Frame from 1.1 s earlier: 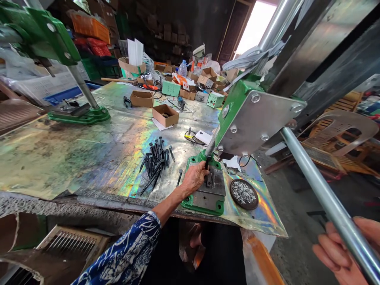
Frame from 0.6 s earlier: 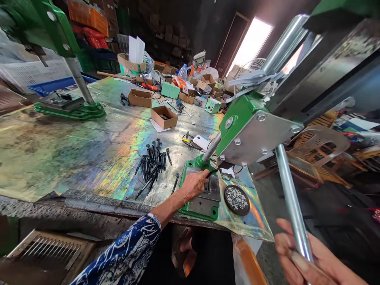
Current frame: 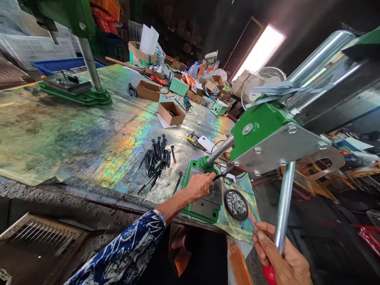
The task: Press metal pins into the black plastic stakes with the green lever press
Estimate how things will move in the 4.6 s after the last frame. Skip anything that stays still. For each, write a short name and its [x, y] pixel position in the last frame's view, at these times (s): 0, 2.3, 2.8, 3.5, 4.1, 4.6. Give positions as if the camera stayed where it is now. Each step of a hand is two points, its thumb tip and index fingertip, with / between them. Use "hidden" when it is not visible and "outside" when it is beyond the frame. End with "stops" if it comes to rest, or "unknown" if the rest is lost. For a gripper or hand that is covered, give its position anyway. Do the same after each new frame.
metal press lever with red knob: [283, 215] hidden [335, 247] stops
black plastic stake: [220, 175] [178, 178] [179, 181] stops
black plastic stake: [173, 154] [173, 154] [172, 150] [176, 157] [157, 192] [166, 199]
left hand: [211, 185]/[215, 181] [175, 183]/[173, 179] [176, 159]/[178, 158] [178, 164]/[175, 157] [169, 202]/[164, 199] [179, 205]/[173, 205]

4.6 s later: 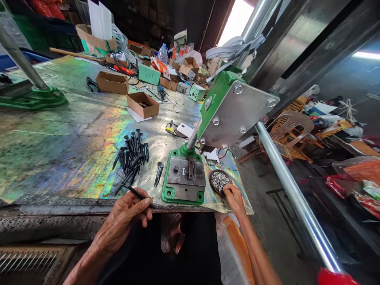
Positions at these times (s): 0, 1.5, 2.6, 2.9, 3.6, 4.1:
black plastic stake: [139, 196] [165, 198] [163, 197] [162, 197] [164, 195] [165, 187]
left hand: [152, 198]/[149, 199] [180, 205]/[179, 211] [172, 195]/[174, 196] [172, 194]/[173, 197] [172, 193]/[174, 197] [178, 191]/[178, 192]
right hand: [222, 185]/[223, 190] [183, 208]/[183, 214] [179, 207]/[178, 206] [181, 207]/[180, 205] [180, 205]/[182, 204] [182, 198]/[184, 197]

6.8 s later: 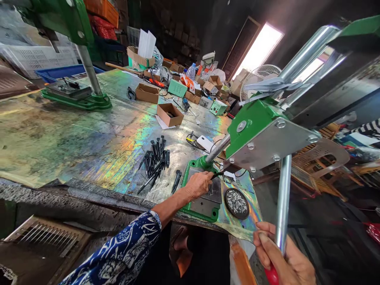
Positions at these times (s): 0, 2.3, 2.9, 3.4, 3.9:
metal press lever with red knob: [283, 210] [282, 214] [283, 214] [284, 216] [334, 241]
black plastic stake: [218, 173] [174, 181] hidden hidden hidden
black plastic stake: hidden hidden hidden [152, 175] [158, 181]
left hand: [210, 182]/[213, 179] [172, 187]/[172, 183] [156, 183]/[158, 180] [153, 186]/[155, 176] [160, 186]/[160, 186]
right hand: [258, 232]/[255, 225] [253, 241]/[256, 226] [255, 242]/[253, 226] [259, 243]/[254, 228] [370, 273]/[304, 255]

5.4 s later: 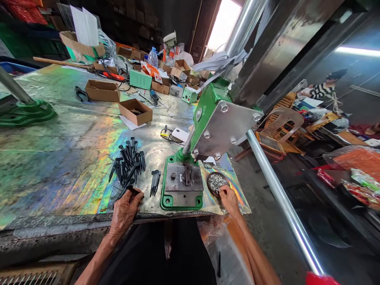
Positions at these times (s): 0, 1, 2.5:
black plastic stake: [133, 192] [138, 187] [164, 189]
left hand: [143, 193]/[141, 194] [149, 188]/[150, 191] [173, 189]/[172, 191]
right hand: [217, 188]/[219, 189] [207, 187]/[209, 191] [182, 200]/[183, 206]

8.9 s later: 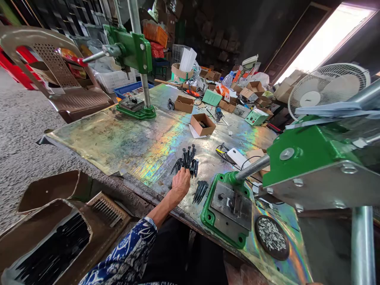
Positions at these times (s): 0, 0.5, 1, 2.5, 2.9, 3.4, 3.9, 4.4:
black plastic stake: hidden hidden [191, 184] [204, 199] [212, 209] stops
left hand: [184, 177]/[188, 176] [186, 173]/[185, 173] [193, 191]/[190, 193] [215, 205]/[209, 206] [222, 212]/[217, 215] [221, 213]/[215, 215] stops

